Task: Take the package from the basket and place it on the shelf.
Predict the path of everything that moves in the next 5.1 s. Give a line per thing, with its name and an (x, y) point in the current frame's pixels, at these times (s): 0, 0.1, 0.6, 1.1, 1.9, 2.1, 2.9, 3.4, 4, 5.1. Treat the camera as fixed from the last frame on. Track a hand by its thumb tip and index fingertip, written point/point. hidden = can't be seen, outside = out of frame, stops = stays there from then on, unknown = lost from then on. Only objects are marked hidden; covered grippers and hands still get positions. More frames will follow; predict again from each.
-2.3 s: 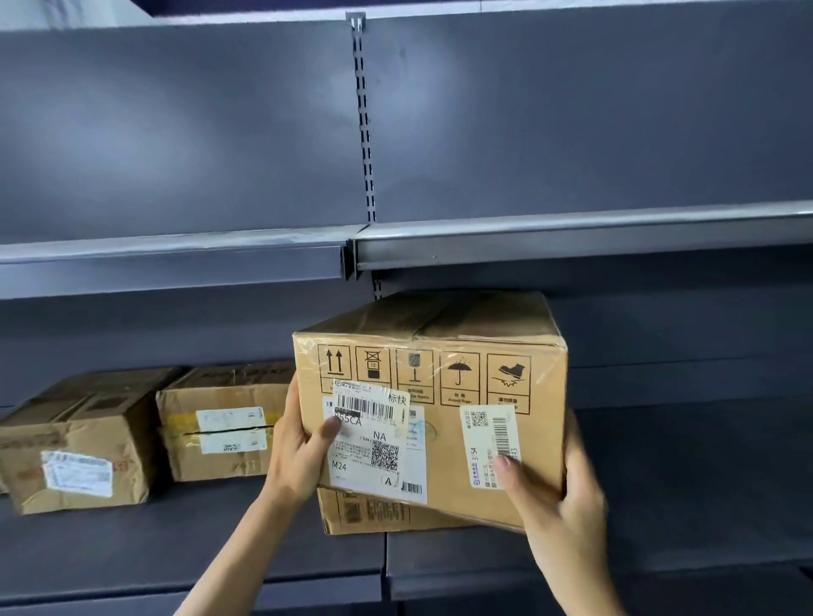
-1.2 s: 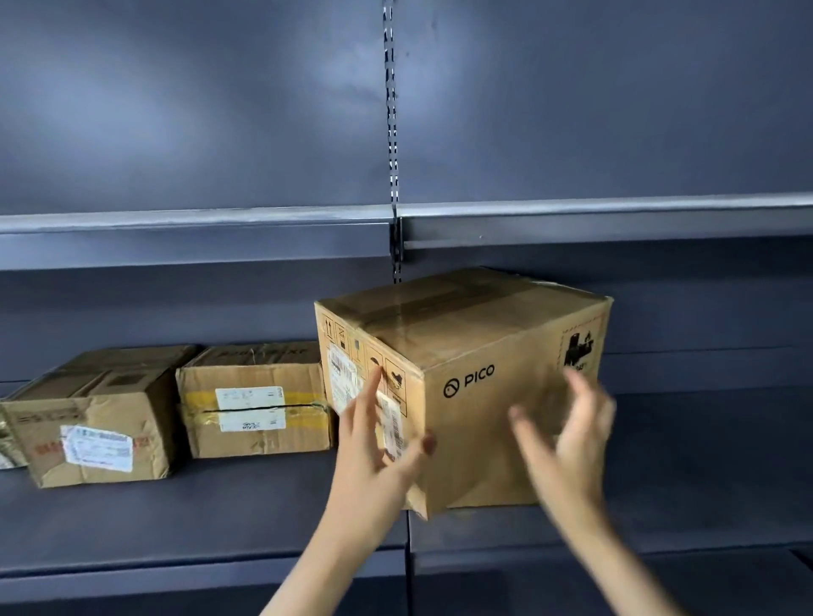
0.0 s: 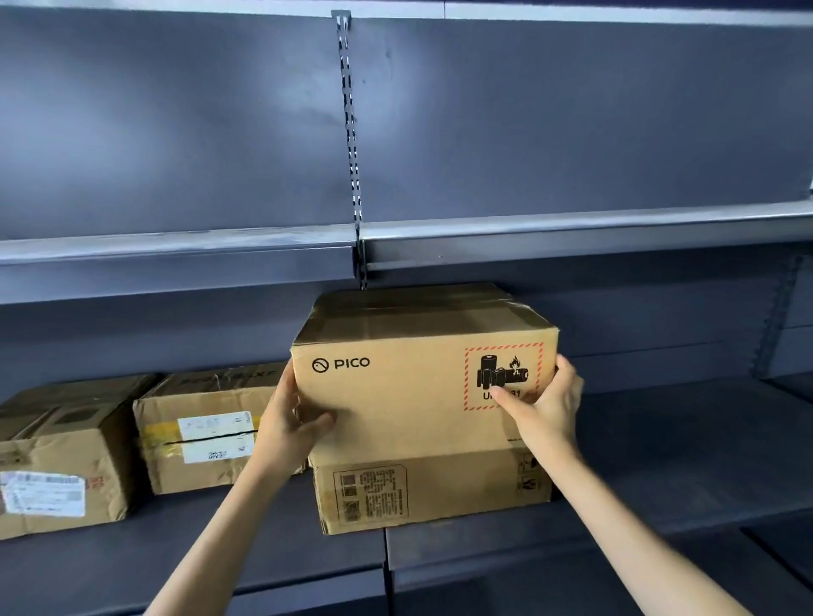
large PICO cardboard box: (426, 377) (423, 374) (428, 369) (437, 367) (463, 333) stops
left hand: (332, 421)/(317, 361) (325, 415)/(312, 358) (333, 412)/(318, 355) (337, 414)/(322, 357) outside outside unknown
right hand: (489, 392)/(549, 353) (483, 387)/(542, 351) (484, 379)/(540, 343) (492, 387)/(552, 348) outside outside unknown

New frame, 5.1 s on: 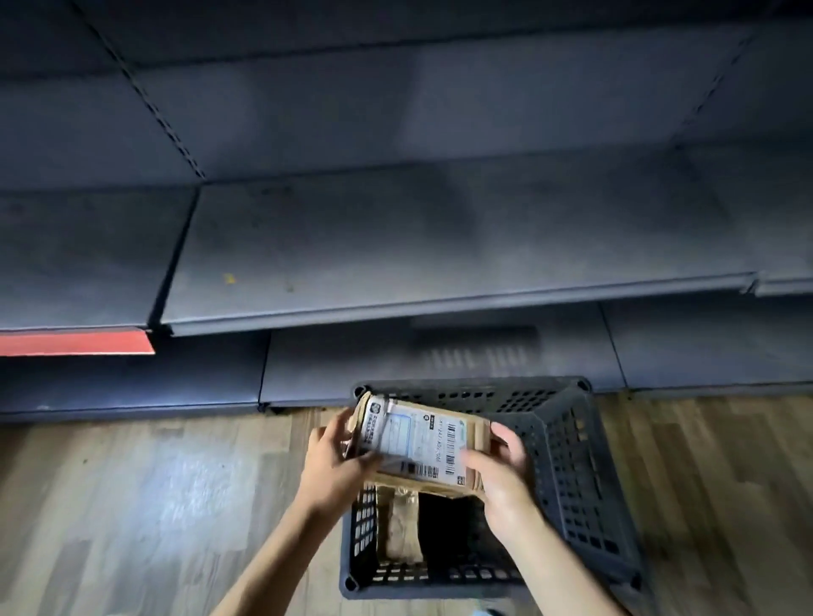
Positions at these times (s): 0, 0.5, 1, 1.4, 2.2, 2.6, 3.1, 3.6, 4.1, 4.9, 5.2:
small box with white shipping label: (422, 445) hidden hidden hidden hidden outside outside outside outside stops

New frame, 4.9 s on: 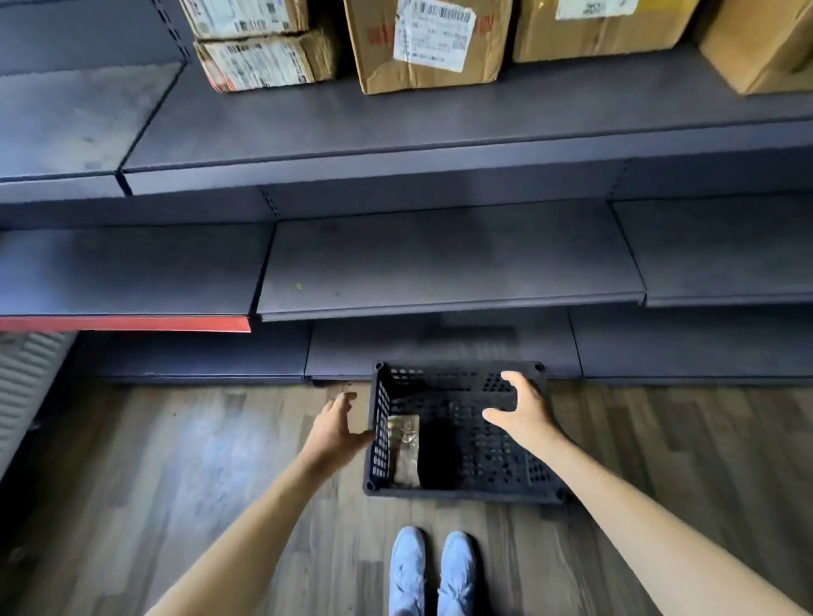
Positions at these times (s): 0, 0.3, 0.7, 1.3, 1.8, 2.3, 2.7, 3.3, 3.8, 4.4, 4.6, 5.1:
crumpled box with yellowish tape and blue sticker: (404, 450) (404, 450) (404, 450) (405, 450) (434, 428) (465, 329) (494, 171) (340, 184) (330, 133) (283, 164) (302, 140) outside
left hand: (373, 435)/(354, 397) (379, 473)/(367, 444) (397, 459)/(392, 444) (408, 456)/(405, 457) (432, 435)/(432, 425) (412, 337)/(416, 335) (352, 115)/(384, 157) (272, 207)/(274, 161) (236, 171)/(237, 85) (204, 187)/(207, 83) (238, 162)/(218, 66) outside
right hand: (483, 411)/(499, 376) (469, 450)/(486, 416) (453, 454)/(464, 434) (415, 471)/(424, 454) (448, 444)/(448, 436) (503, 356)/(501, 341) (573, 182)/(529, 181) (432, 187)/(460, 67) (413, 154)/(414, 125) (355, 176)/(365, 136) (379, 164)/(382, 135) outside

